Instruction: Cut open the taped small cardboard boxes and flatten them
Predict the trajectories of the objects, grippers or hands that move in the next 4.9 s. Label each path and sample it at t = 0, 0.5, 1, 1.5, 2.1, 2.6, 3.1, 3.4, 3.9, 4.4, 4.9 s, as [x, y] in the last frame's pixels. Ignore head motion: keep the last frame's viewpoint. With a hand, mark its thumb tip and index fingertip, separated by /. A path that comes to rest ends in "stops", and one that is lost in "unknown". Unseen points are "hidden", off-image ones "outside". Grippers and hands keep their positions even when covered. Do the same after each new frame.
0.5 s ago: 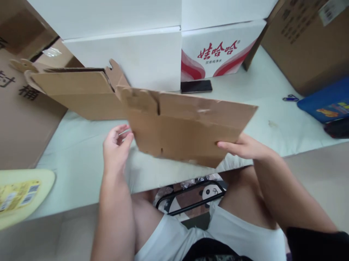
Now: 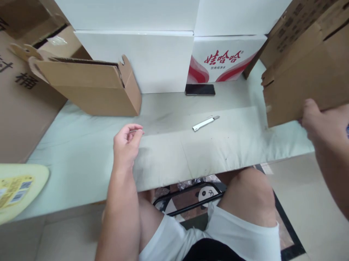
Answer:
small brown cardboard box: [308, 73] [267, 61] stops
small brown cardboard box: [90, 87] [90, 87] [95, 89] [166, 124] [187, 128] [186, 127] [181, 128] [179, 129] [181, 135] [165, 118] [172, 108]
left hand: [141, 130]/[140, 129] [133, 129]/[132, 127] [112, 133]/[113, 132] [69, 142]/[69, 138] [145, 136]/[152, 121] [147, 133]/[160, 125] [147, 133]/[159, 127] [155, 131]/[150, 118] [158, 133]/[160, 126] [142, 137]/[129, 118] [150, 125]/[158, 134]

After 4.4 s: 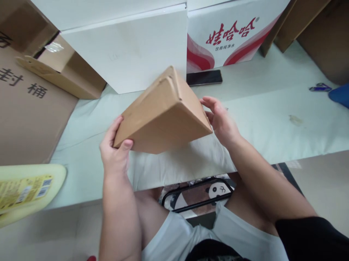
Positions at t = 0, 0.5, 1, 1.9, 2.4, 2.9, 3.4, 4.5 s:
small brown cardboard box: [164, 115] [171, 102] [165, 121] [174, 123] [178, 124] [178, 123] [178, 123] [181, 122]
white utility knife: [214, 115] [214, 115] [214, 115] [254, 94] [215, 134] [205, 137] [205, 138] hidden
left hand: [132, 140]/[122, 119] [146, 125]/[157, 132] [152, 146]/[149, 123] [175, 157]/[173, 128] [196, 165]/[185, 129] [195, 165]/[185, 130] [196, 165]/[185, 130] [187, 158]/[184, 135]
right hand: [213, 104]/[202, 99] [197, 135]/[187, 106] [189, 147]/[171, 127] [228, 98]/[226, 97] [194, 126]/[194, 124] [191, 136]/[184, 129] [192, 135]/[185, 131] unknown

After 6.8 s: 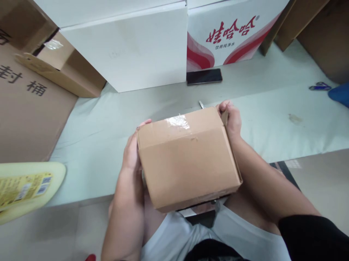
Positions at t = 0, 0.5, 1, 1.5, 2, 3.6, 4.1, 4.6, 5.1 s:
small brown cardboard box: [188, 158] [187, 154] [174, 138] [161, 122] [168, 125] [155, 138] [188, 112] outside [329, 2]
left hand: [143, 125]/[153, 123] [130, 126]/[148, 129] unknown

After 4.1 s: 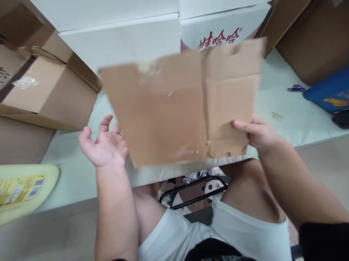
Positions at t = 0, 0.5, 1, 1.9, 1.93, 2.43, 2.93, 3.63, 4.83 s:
small brown cardboard box: [183, 107] [336, 24] [291, 20] [260, 45] stops
small brown cardboard box: [46, 94] [46, 94] [46, 94] [46, 94] [46, 94] [52, 103] [149, 133] [155, 122] [158, 126]
left hand: [84, 124]/[111, 118] [94, 125]/[116, 125] [106, 118]/[124, 123] [60, 132]/[82, 136] [57, 133]/[79, 137] [27, 158]/[48, 160] [76, 134]/[73, 122] unknown
right hand: [231, 122]/[223, 117] [326, 64]/[340, 54] [268, 36]/[300, 25] [122, 127]/[114, 125] [108, 128]/[101, 126] [49, 117]/[44, 117] [179, 124]/[183, 122] [192, 125]/[176, 106] [187, 126]/[175, 119]

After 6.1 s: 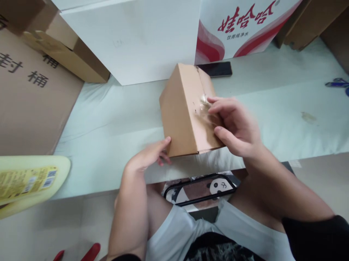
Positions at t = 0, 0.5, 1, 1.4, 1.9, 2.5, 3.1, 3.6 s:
small brown cardboard box: [191, 110] [185, 112] [170, 115] [169, 116] [169, 116] [184, 119] stops
white utility knife: [211, 104] [211, 104] [211, 104] [214, 111] [212, 98] [268, 120] [225, 128] [217, 130]
left hand: [175, 136]/[173, 148] [165, 142]/[169, 139] [149, 127]/[146, 120] [159, 132]/[162, 115] [158, 132]/[163, 114] [176, 138]/[179, 117] [187, 142]/[187, 119] [186, 142]/[187, 119]
right hand: [213, 130]/[207, 116] [214, 120]/[203, 125] [192, 142]/[180, 129] [209, 117]/[207, 109] [218, 106]/[215, 96] [259, 107]/[255, 116] [211, 123]/[209, 127] [207, 127]/[206, 129]

